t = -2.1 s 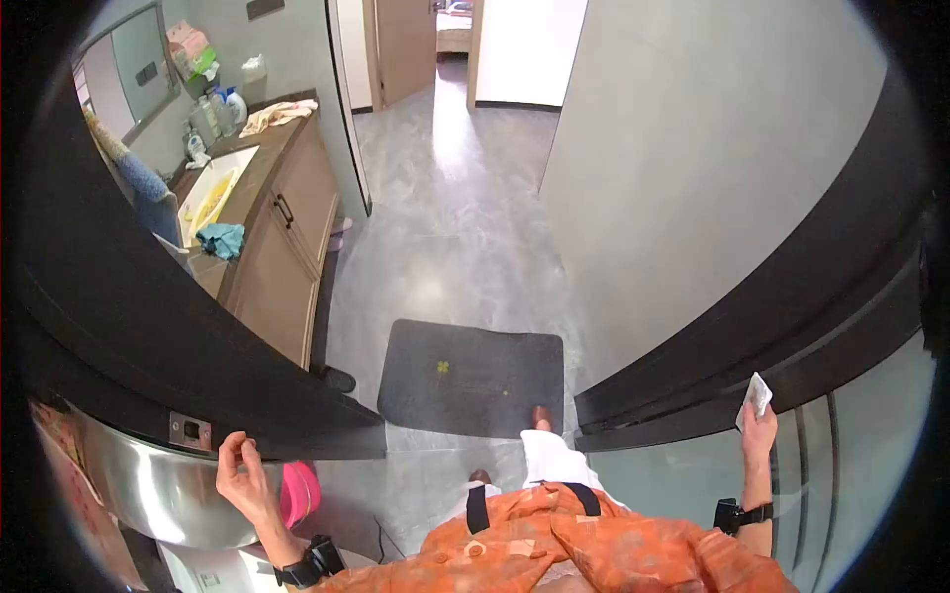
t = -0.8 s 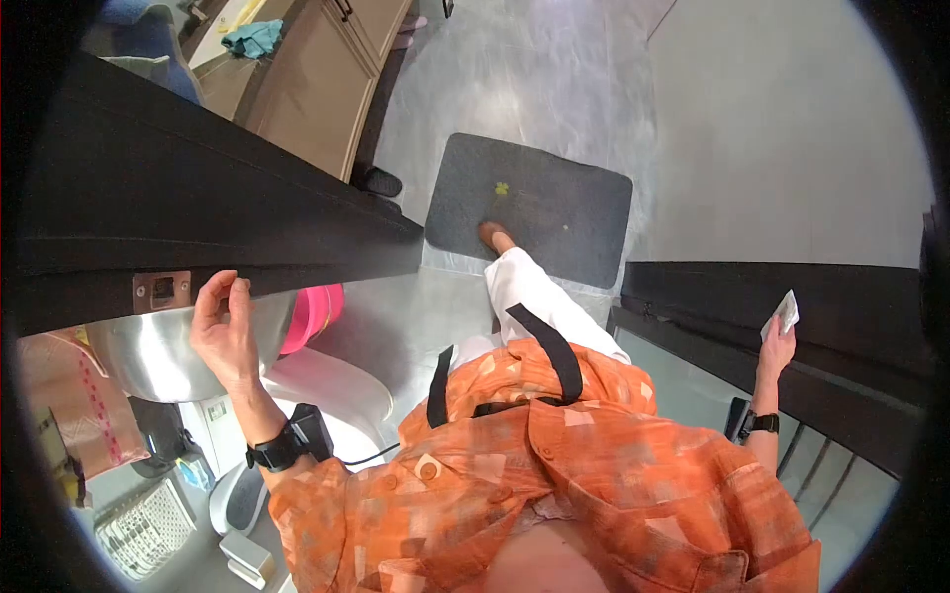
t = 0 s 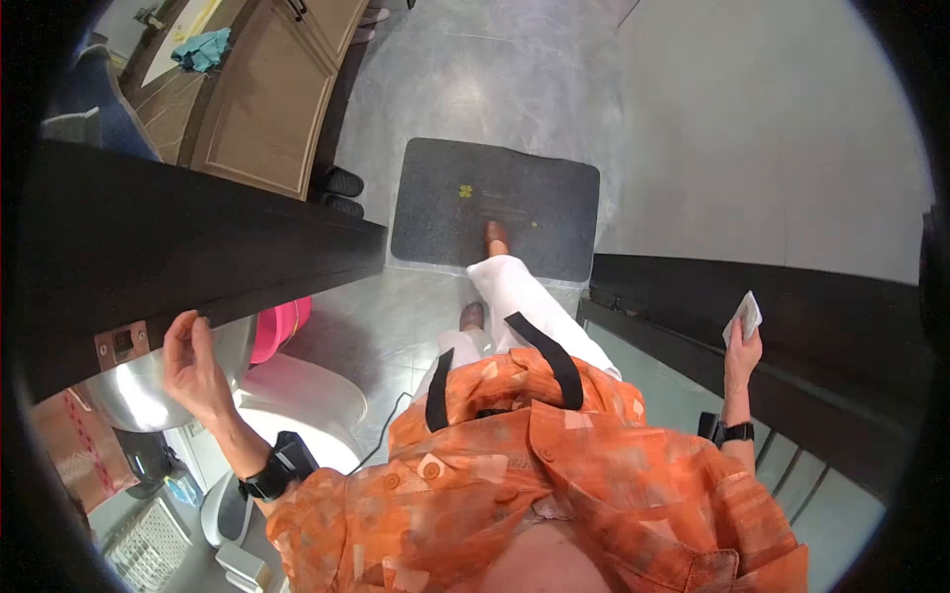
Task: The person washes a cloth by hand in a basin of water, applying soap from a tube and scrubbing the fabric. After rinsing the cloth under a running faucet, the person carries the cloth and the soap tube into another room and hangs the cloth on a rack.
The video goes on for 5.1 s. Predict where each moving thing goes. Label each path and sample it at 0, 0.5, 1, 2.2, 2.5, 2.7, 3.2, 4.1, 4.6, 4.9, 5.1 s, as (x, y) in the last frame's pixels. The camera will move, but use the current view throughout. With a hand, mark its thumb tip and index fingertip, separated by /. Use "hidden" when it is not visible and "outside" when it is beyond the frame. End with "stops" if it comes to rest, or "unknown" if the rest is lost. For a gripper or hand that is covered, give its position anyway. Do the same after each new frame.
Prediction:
soap bar in blue and white wrapper: (744, 319) (724, 228) (579, 26) (187, 143) (161, 124) stops
teal rag: (202, 50) (202, 50) (202, 50) (202, 50) (202, 50) (204, 55) (142, 128) stops
yellow patterned cloth: hidden hidden hidden (212, 20) (212, 20) (212, 20) (213, 24) (207, 21) (200, 19) (198, 10) (196, 3)
left hand: (200, 321)/(192, 311) (370, 119)/(370, 114) (326, 72)/(328, 69) (158, 113)/(147, 132) (167, 68)/(145, 86) (196, 39)/(183, 43) (154, 44)/(136, 54) (183, 32)/(190, 36) (188, 31)/(192, 29) (194, 14)/(190, 22) (195, 2)/(187, 11)
right hand: (739, 319)/(745, 313) (722, 219)/(722, 217) (569, 19)/(571, 20) outside outside outside (214, 16)/(211, 23) (209, 17)/(212, 18) (185, 16)/(185, 22) (189, 10)/(194, 11) (184, 7)/(189, 9)

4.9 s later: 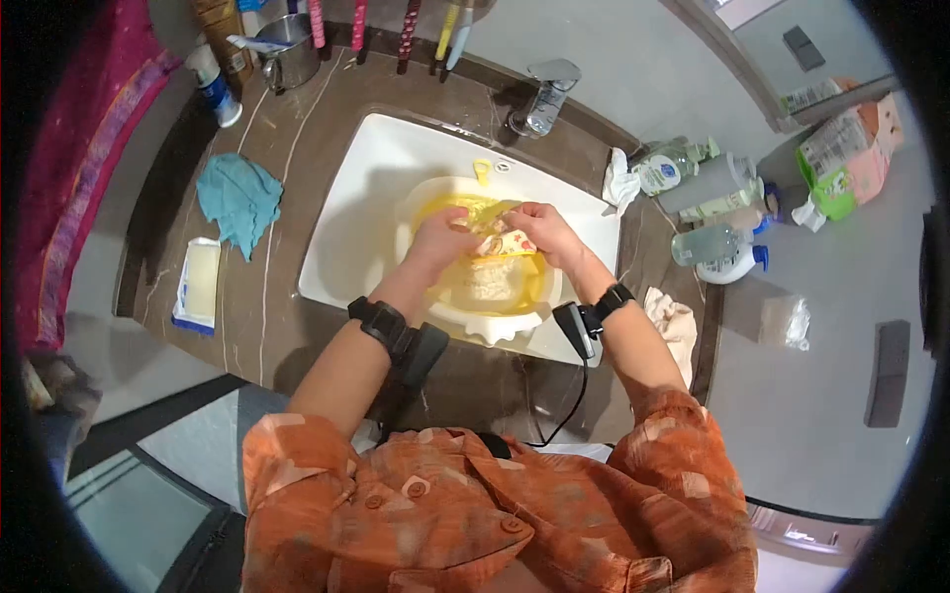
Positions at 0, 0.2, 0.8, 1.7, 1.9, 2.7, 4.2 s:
soap bar in blue and white wrapper: (197, 285) (197, 285) (197, 285) (197, 285) (197, 285) (208, 249) (422, 227)
yellow patterned cloth: (497, 237) (507, 240) (490, 232) (411, 283) hidden hidden (459, 216)
left hand: (477, 238)/(476, 220) (501, 246)/(494, 222) (471, 214)/(464, 212) (366, 234)/(415, 209) (370, 279)/(399, 244) (377, 276)/(396, 260) (374, 196)/(451, 192)
right hand: (505, 217)/(503, 224) (509, 212)/(505, 219) (520, 220)/(514, 217) (365, 256)/(341, 228) (237, 298)/(191, 289) (225, 263)/(218, 234) (420, 250)/(431, 211)

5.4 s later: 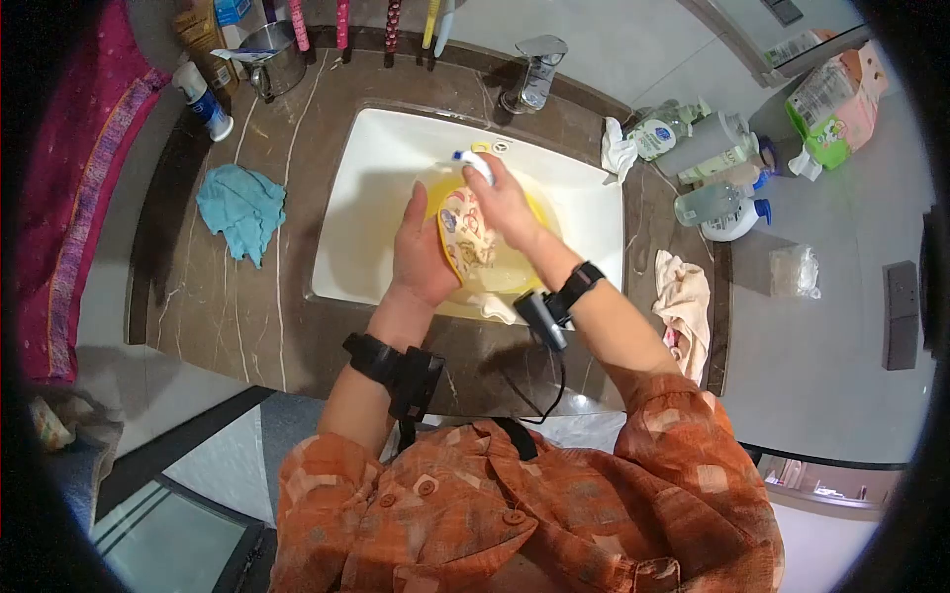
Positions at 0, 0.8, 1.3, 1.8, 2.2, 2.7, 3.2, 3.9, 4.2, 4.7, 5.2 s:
soap bar in blue and white wrapper: (475, 166) (525, 239) (526, 214) (472, 202) (438, 203) (466, 193) (457, 202) (482, 177) (500, 251) (455, 190) (412, 230)
yellow patterned cloth: (465, 231) (462, 211) (477, 234) (467, 263) (459, 279) (473, 252) (462, 263) (474, 235) (467, 210) (478, 267) (466, 256)
left hand: (411, 186)/(472, 182) (441, 205)/(456, 164) (473, 228)/(459, 171) (448, 207)/(463, 212) (426, 198)/(452, 205) (454, 214)/(462, 214) (430, 194)/(455, 194) (445, 198)/(472, 188) (432, 182)/(464, 164) (448, 208)/(470, 204) (426, 207)/(447, 196)
right hand: (467, 177)/(473, 166) (533, 251)/(501, 218) (538, 230)/(503, 197) (467, 203)/(479, 186) (438, 198)/(443, 181) (463, 206)/(449, 216) (450, 208)/(459, 177) (482, 179)/(476, 175) (515, 215)/(481, 218) (457, 197)/(458, 175) (423, 242)/(423, 204)

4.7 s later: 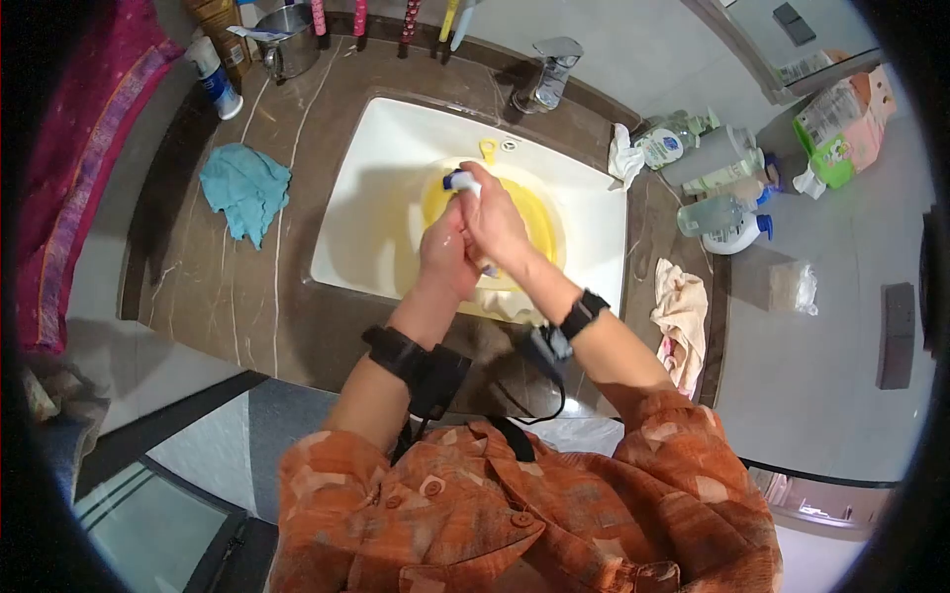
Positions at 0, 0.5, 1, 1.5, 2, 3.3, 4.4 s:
soap bar in blue and white wrapper: (463, 184) (418, 220) (490, 175) (397, 212) (408, 157) (281, 204) (281, 204)
yellow patterned cloth: (481, 262) (470, 251) (458, 239) (398, 241) (320, 247) (547, 203) (546, 222)
left hand: (455, 201)/(477, 199) (432, 199)/(454, 189) (434, 207)/(458, 203) (414, 202)/(435, 197) (277, 192)/(314, 195) (545, 199)/(569, 177) (515, 210)/(507, 193)
right hand: (465, 191)/(467, 169) (429, 232)/(431, 194) (478, 179)/(471, 177) (400, 231)/(414, 183) (396, 136)/(382, 147) (581, 248)/(572, 228) (560, 233)/(542, 214)

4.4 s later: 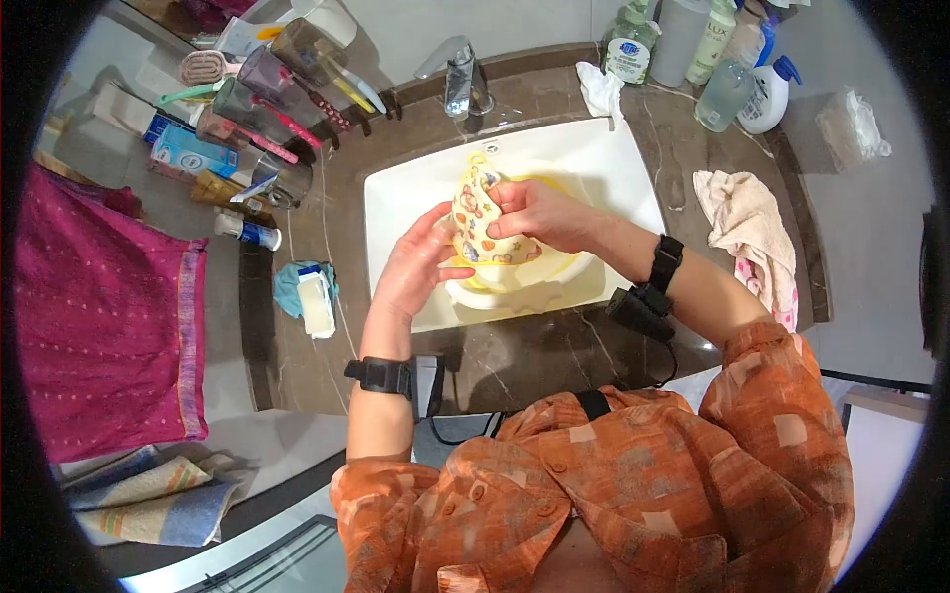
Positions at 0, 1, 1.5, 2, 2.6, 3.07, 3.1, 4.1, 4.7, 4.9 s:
yellow patterned cloth: (487, 222) (460, 205) (474, 212) (500, 232) (475, 231) (465, 233) (465, 233) (456, 239) (448, 265) (440, 260)
left hand: (450, 230)/(458, 211) (419, 219)/(416, 193) (428, 205)/(421, 198) (422, 200)/(442, 196) (432, 186)/(455, 193) (442, 223)/(441, 224) (438, 221)/(438, 222) (398, 242)/(401, 234) (391, 237)/(398, 235) (382, 235)/(391, 228)
right hand: (488, 231)/(471, 221) (481, 215)/(487, 223) (492, 200)/(498, 190) (415, 231)/(436, 229) (455, 189)/(477, 200) (454, 227)/(469, 232) (454, 230)/(468, 234) (516, 255)/(526, 249) (487, 270)/(476, 261) (470, 288)/(462, 281)

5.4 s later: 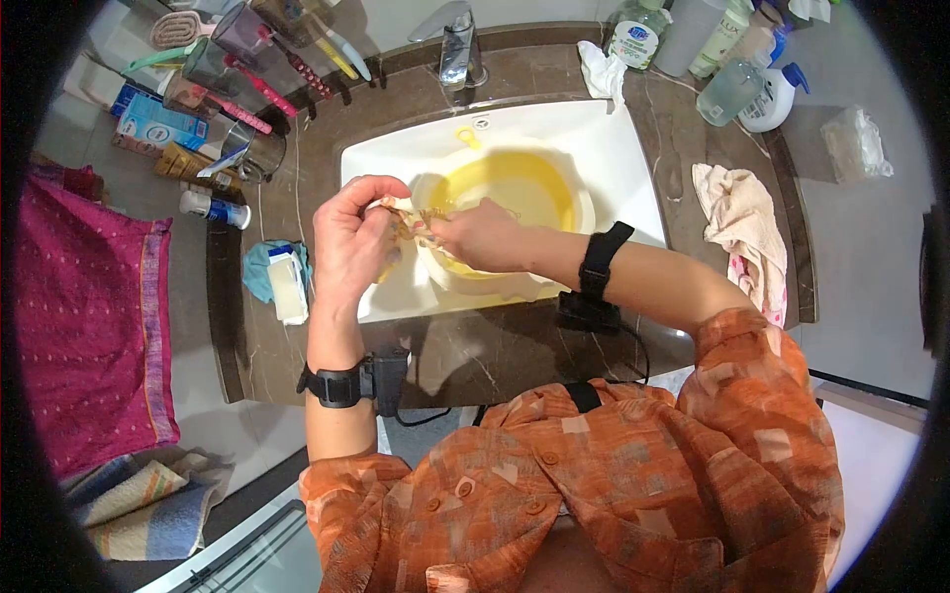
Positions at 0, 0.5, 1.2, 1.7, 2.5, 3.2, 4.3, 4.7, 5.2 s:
yellow patterned cloth: (411, 227) (421, 223) (432, 225) (427, 210) (446, 216) (480, 237) (447, 210) (472, 237) hidden
left hand: (378, 216)/(400, 196) (393, 225)/(413, 208) (416, 238)/(399, 232) (399, 238)/(392, 240) (422, 197)/(422, 190) (439, 186)/(463, 186) (426, 191)/(438, 184) (438, 184)/(453, 184) (437, 184)/(455, 179)
right hand: (444, 245)/(441, 236) (458, 221)/(467, 222) (489, 202)/(495, 196) (494, 194)/(494, 194) (461, 195)/(461, 198) (447, 199)/(453, 198) (459, 191)/(459, 191) (444, 199)/(453, 195) (428, 220)/(441, 216)

